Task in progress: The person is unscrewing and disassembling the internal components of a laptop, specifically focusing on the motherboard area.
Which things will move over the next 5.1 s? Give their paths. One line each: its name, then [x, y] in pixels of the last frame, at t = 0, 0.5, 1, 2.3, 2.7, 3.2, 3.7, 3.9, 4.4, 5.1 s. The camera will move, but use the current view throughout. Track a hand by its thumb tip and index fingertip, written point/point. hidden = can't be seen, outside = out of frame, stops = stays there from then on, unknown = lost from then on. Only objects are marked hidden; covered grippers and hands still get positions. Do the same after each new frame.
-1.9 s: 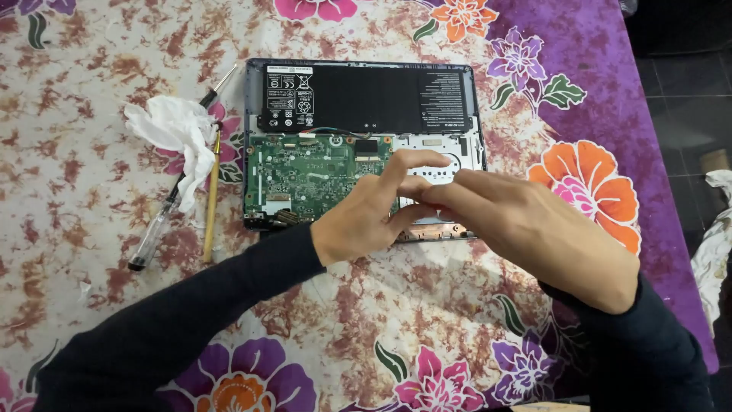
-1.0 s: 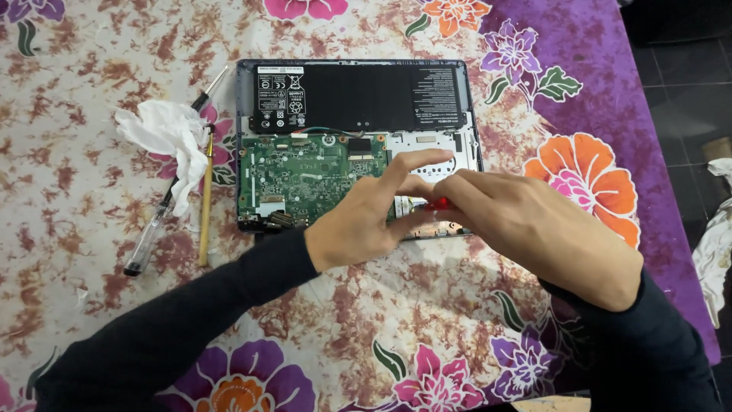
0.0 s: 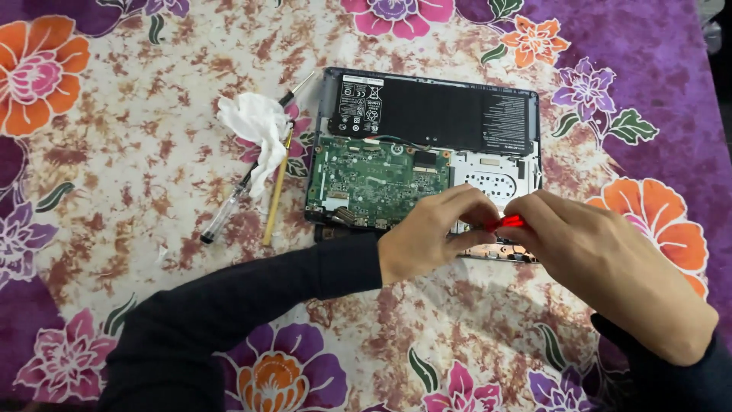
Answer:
red-handled screwdriver: [506, 222] [506, 221] [502, 217] [515, 215] [507, 218] [511, 223] [514, 220] [515, 218] stops
left hand: [495, 242]/[497, 223] [496, 231]/[498, 224] [506, 236]/[511, 196] [508, 233]/[512, 209] [516, 237]/[540, 184] [507, 236]/[555, 164] [504, 234]/[551, 164] [514, 239]/[553, 167] [499, 223]/[544, 167] [511, 235]/[541, 172]
right hand: [514, 243]/[529, 231] [492, 241]/[521, 219] [486, 227]/[500, 201] [503, 236]/[537, 225] [506, 225]/[518, 214] [514, 239]/[501, 211] [521, 240]/[492, 211] [503, 237]/[519, 210] [526, 228]/[509, 205] [509, 229]/[515, 198]

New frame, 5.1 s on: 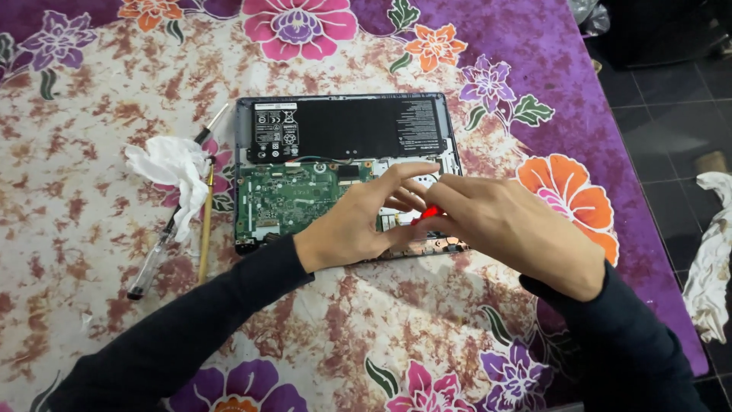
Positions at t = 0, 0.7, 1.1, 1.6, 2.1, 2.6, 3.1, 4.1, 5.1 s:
red-handled screwdriver: [429, 213] [430, 209] [439, 190] [452, 164] [447, 167] [446, 171] [448, 167] [462, 170] [463, 207]
left hand: [426, 233]/[437, 171] [417, 222]/[437, 172] [413, 218]/[438, 163] [393, 165]/[405, 161] [415, 185]/[411, 173] [405, 175]/[401, 174] [377, 144]/[376, 143] [383, 164]/[389, 158] [378, 182]/[380, 178]
right hand: [424, 227]/[423, 198] [422, 226]/[435, 209] [426, 230]/[410, 215] [466, 158]/[471, 161] [472, 159]/[475, 165] [464, 170]/[480, 179] [465, 175]/[488, 173] [491, 178]/[520, 179] [485, 247]/[512, 206]

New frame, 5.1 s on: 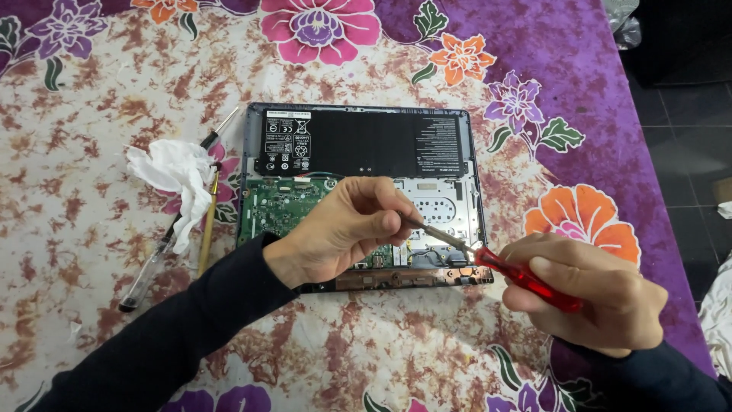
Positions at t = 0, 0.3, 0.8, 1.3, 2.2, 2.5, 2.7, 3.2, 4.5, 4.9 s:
red-handled screwdriver: [489, 260] [500, 255] [504, 255] [512, 257] [519, 234] [509, 238] [500, 242] [509, 219] [512, 241] [513, 242]
left hand: [395, 221]/[397, 215] [405, 219]/[418, 215] [406, 209]/[420, 207] [405, 211]/[414, 204] [411, 206]/[427, 204] [407, 203]/[424, 200] [406, 198]/[424, 196] [404, 194]/[428, 187] [423, 339]/[469, 263] [427, 336]/[468, 263]
right hand: [509, 304]/[547, 268] [518, 303]/[558, 264] [526, 299]/[565, 266] [544, 305]/[571, 253] [553, 247]/[588, 245] [531, 260]/[570, 246] [515, 273]/[560, 257] [527, 246]/[571, 238] [508, 251]/[513, 236] [508, 252]/[514, 236]

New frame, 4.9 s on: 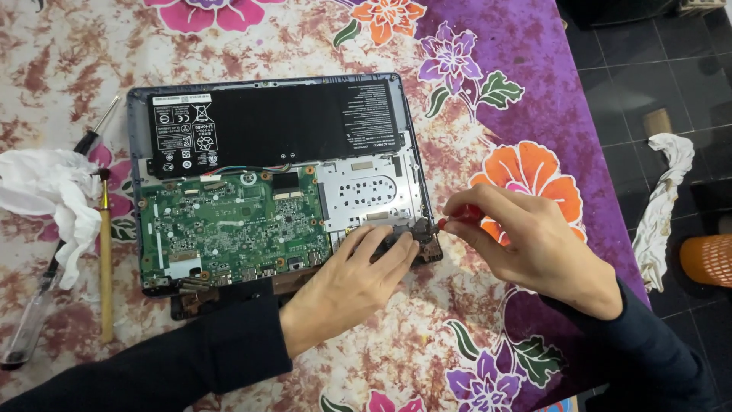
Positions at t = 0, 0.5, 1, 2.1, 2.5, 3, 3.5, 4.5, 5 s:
red-handled screwdriver: [451, 220] [450, 219] [450, 221] [461, 196] [461, 196] [460, 196] [460, 195] [458, 197] [469, 198]
left hand: [382, 322]/[413, 243] [388, 286]/[413, 244] [388, 272]/[413, 243] [407, 275]/[411, 240] [404, 273]/[409, 241] stops
right hand: [447, 231]/[451, 214] [447, 231]/[450, 214] [449, 231]/[452, 217] [479, 179]/[467, 178] [476, 177]/[466, 176] [476, 175]/[466, 175] [474, 174]/[465, 177] [467, 174]/[457, 183] [479, 187]/[472, 181]

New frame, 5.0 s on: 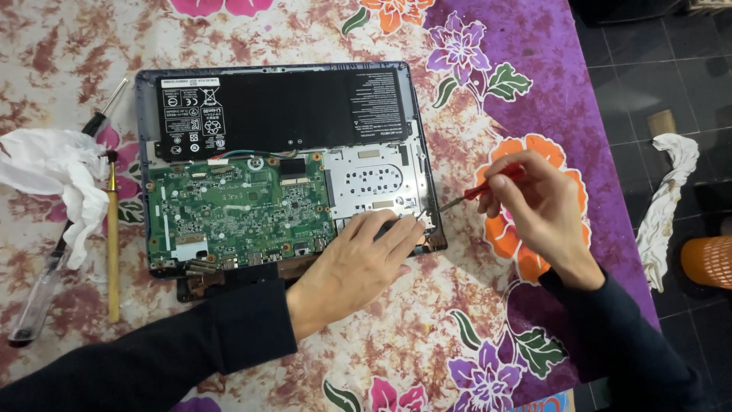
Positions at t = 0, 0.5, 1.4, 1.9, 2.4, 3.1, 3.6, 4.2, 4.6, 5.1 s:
red-handled screwdriver: [478, 190] [466, 220] [471, 206] [460, 224] hidden hidden hidden [462, 221] stops
left hand: [407, 264]/[420, 224] [411, 265]/[417, 223] [408, 261]/[417, 227] [412, 269]/[419, 226] [466, 237]/[463, 197] [457, 240]/[476, 175] [453, 224]/[498, 147] [455, 236]/[495, 162] [466, 237]/[492, 158] [471, 249]/[499, 162]
right hand: [489, 179]/[482, 173] [477, 217]/[478, 209] [483, 190]/[485, 198] [463, 241]/[465, 223] [435, 193]/[483, 225] [427, 225]/[475, 211] [488, 232]/[438, 188] [450, 244]/[448, 208] [441, 235]/[452, 190] [467, 238]/[453, 187]

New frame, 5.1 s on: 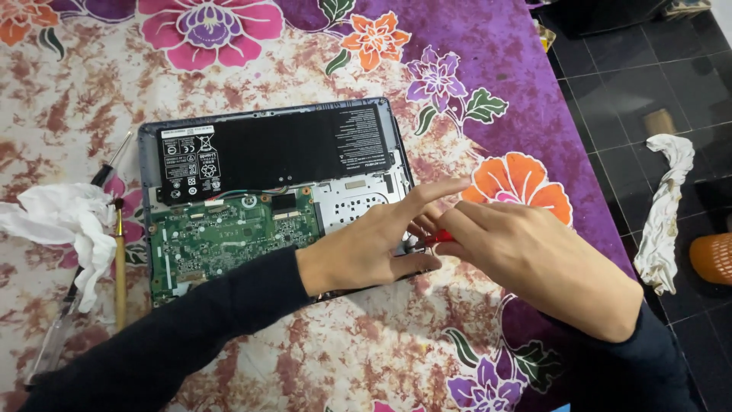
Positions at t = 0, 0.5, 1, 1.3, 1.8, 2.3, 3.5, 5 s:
left hand: [447, 267]/[466, 185] [449, 263]/[472, 183] [435, 248]/[458, 201] [432, 252]/[433, 234] [440, 255]/[438, 235] [434, 242]/[455, 224] [437, 239]/[453, 183] [442, 246]/[453, 232]
right hand: [447, 256]/[430, 210] [450, 251]/[447, 232] [462, 244]/[430, 222] [421, 252]/[448, 228] [423, 250]/[466, 236] [466, 253]/[437, 242] [434, 259]/[430, 223] [443, 263]/[423, 223]

